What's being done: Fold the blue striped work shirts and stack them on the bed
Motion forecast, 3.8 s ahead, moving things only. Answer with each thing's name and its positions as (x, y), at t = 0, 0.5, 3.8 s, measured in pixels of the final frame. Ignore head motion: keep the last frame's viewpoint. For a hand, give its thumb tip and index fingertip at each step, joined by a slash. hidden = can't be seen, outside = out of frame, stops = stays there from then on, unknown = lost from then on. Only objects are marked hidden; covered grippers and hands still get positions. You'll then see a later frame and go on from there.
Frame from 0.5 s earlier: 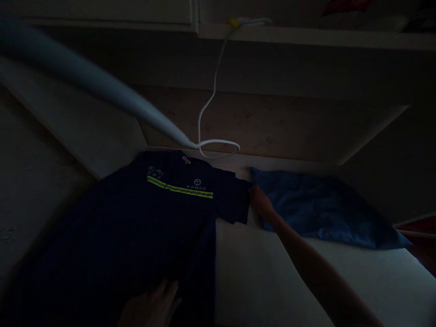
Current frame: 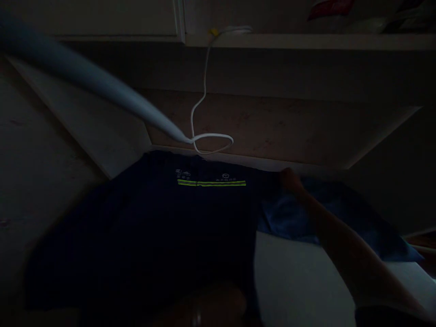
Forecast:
navy work shirt with thin reflective stripe: (191, 236) (248, 256) (239, 244)
left hand: outside (253, 232)/(254, 228) (201, 205)/(199, 194)
right hand: (280, 170)/(284, 167) (296, 193)/(301, 187) (296, 197)/(295, 187)

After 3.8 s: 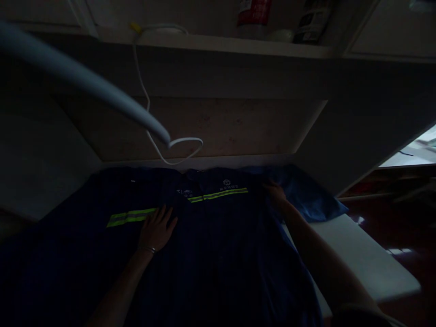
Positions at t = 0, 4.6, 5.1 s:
navy work shirt with thin reflective stripe: (221, 250) (232, 194) (283, 185)
right hand: (263, 188)/(262, 179) (281, 168)/(279, 170) unknown

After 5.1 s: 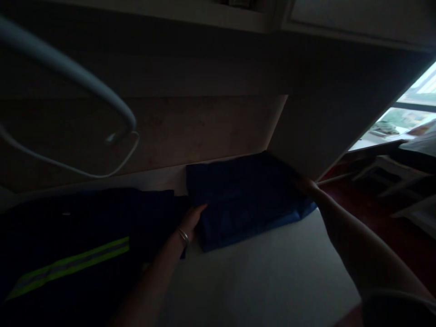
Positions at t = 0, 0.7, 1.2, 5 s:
navy work shirt with thin reflective stripe: (249, 193) (249, 202) (277, 199) (277, 199)
dark blue work shirt with wide reflective stripe: (75, 282) (75, 282) (75, 282) (135, 319)
left hand: (207, 202)/(207, 199) (206, 241)/(199, 223) outside/(171, 313) outside

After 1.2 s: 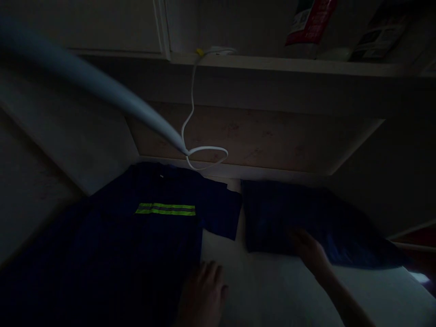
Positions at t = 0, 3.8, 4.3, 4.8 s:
dark blue work shirt with wide reflective stripe: (143, 254) (198, 261) (208, 258) (212, 252)
left hand: (225, 287)/(226, 270) (109, 181)/(106, 182) (158, 202)/(158, 202) (169, 216)/(170, 206)
right hand: (288, 232)/(284, 229) (302, 213)/(302, 216) (304, 216)/(304, 209) unknown

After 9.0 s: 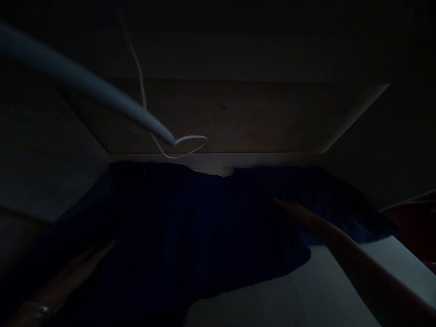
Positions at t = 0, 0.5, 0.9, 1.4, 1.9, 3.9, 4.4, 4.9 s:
dark blue work shirt with wide reflective stripe: (201, 236) (204, 236) (251, 222) (304, 207) (362, 215) stops
dark blue work shirt with wide reflective stripe: (109, 204) (109, 204) (109, 204) (109, 204) (109, 204) (205, 255) (202, 249) (204, 249)
right hand: (271, 196)/(270, 204) (265, 189)/(264, 190) unknown

